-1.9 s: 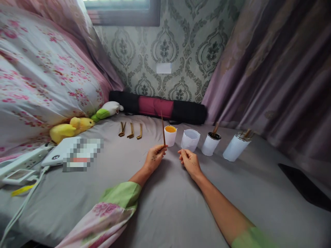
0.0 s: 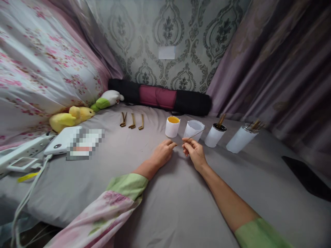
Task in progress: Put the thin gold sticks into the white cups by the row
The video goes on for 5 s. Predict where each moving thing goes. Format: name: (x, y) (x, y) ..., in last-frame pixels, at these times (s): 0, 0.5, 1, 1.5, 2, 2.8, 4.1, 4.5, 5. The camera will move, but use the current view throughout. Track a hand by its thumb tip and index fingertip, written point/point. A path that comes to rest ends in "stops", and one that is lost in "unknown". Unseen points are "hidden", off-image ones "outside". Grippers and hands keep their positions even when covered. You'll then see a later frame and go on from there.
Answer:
thin gold stick with bent tip: (192, 137) (192, 138) (193, 139) (194, 139) (195, 137) (195, 139) (195, 144) (205, 141) (225, 129)
left hand: (172, 149)/(179, 146) (173, 148)/(179, 147) (173, 147)/(178, 146) (176, 144)/(179, 146) (179, 146)/(182, 148) (180, 152)/(183, 151) (179, 151)/(181, 150) (176, 146)/(178, 147) (174, 145)/(176, 145)
right hand: (185, 143)/(183, 140) (186, 140)/(183, 141) (189, 139)/(185, 141) (190, 140)/(187, 141) (191, 139)/(188, 142) (190, 140)/(187, 143) (215, 133)/(213, 136) (228, 130)/(226, 134) unknown

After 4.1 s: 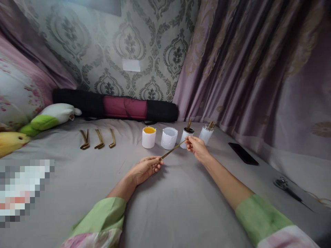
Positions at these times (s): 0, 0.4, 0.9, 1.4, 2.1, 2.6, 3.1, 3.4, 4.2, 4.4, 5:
thin gold stick with bent tip: (174, 149) (181, 144) (194, 131) (206, 119) (199, 121) (192, 124) stops
left hand: (161, 160)/(163, 158) (157, 156)/(159, 156) (154, 155)/(157, 154) stops
right hand: (187, 136)/(187, 139) (196, 131)/(195, 135) unknown

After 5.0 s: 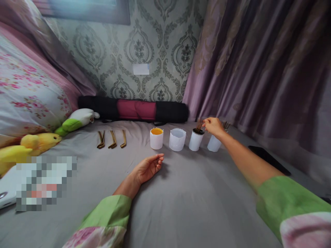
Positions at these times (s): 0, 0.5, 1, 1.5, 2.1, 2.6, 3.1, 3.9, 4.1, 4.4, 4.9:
left hand: (160, 156)/(162, 155) (160, 157)/(162, 155) (160, 157)/(162, 155) (160, 155)/(162, 155) (159, 155)/(160, 155) (154, 150)/(155, 149) (147, 146)/(147, 146) (127, 143)/(128, 143) (126, 144)/(125, 143) stops
right hand: (205, 121)/(202, 123) (210, 117)/(206, 120) (211, 120)/(208, 126) (192, 135)/(191, 141) (178, 147)/(177, 153) (177, 149)/(176, 155) stops

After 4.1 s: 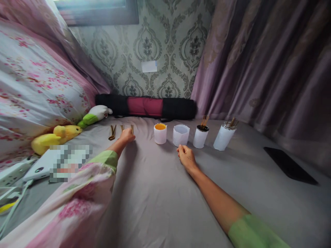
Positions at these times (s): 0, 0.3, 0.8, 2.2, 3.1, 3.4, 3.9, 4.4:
thin gold stick with bent tip: (132, 130) (132, 130) (132, 130) (132, 130) (134, 130) (136, 131) (143, 135) (147, 138)
left hand: (132, 137)/(132, 137) (132, 138)/(132, 137) (132, 139)/(131, 137) (132, 137)/(131, 135) (137, 134)/(137, 134) (140, 136)/(141, 135) (149, 139)/(149, 136) (155, 141)/(156, 139)

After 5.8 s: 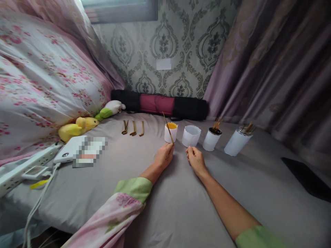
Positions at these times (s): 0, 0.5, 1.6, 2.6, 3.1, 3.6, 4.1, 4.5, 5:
thin gold stick with bent tip: (169, 129) (184, 145) (189, 149) (200, 142) (199, 143) (200, 147) (198, 147) (200, 147) (203, 145)
left hand: (175, 147)/(177, 151) (176, 152)/(179, 150) (179, 155)/(182, 153) (182, 155)/(184, 154) (187, 155)/(189, 154) (188, 158)/(191, 159) (187, 158)/(190, 158) (187, 159)/(189, 157) (184, 155)/(187, 154)
right hand: (189, 147)/(186, 153) (190, 146)/(186, 152) (191, 148)/(190, 145) (195, 144)/(192, 145) (198, 144)/(195, 146) (203, 142)/(199, 144) (213, 134)/(208, 136) (218, 132)/(214, 136) (222, 131)/(219, 135)

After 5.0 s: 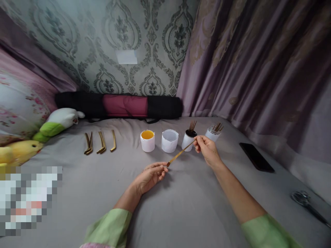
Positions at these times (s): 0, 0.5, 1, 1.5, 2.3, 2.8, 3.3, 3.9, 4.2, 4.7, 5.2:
thin gold stick with bent tip: (181, 152) (200, 134) (207, 121) (200, 124) (195, 127) (194, 127) stops
left hand: (165, 167)/(167, 164) (159, 163)/(162, 160) (158, 162)/(162, 160) (158, 162)/(162, 160) (158, 162)/(162, 159) (158, 162)/(162, 159) (158, 162)/(162, 159) (159, 162)/(162, 159) (157, 162)/(161, 159) (156, 161)/(160, 160) (155, 161)/(157, 159)
right hand: (197, 136)/(195, 139) (221, 117)/(218, 121) (225, 103)/(221, 106) (206, 112)/(204, 115) (200, 122)/(196, 124) (197, 122)/(195, 123) (196, 122)/(194, 125) (198, 124)/(194, 126) (201, 127)/(198, 127) (183, 143)/(180, 148) (168, 153)/(168, 158)

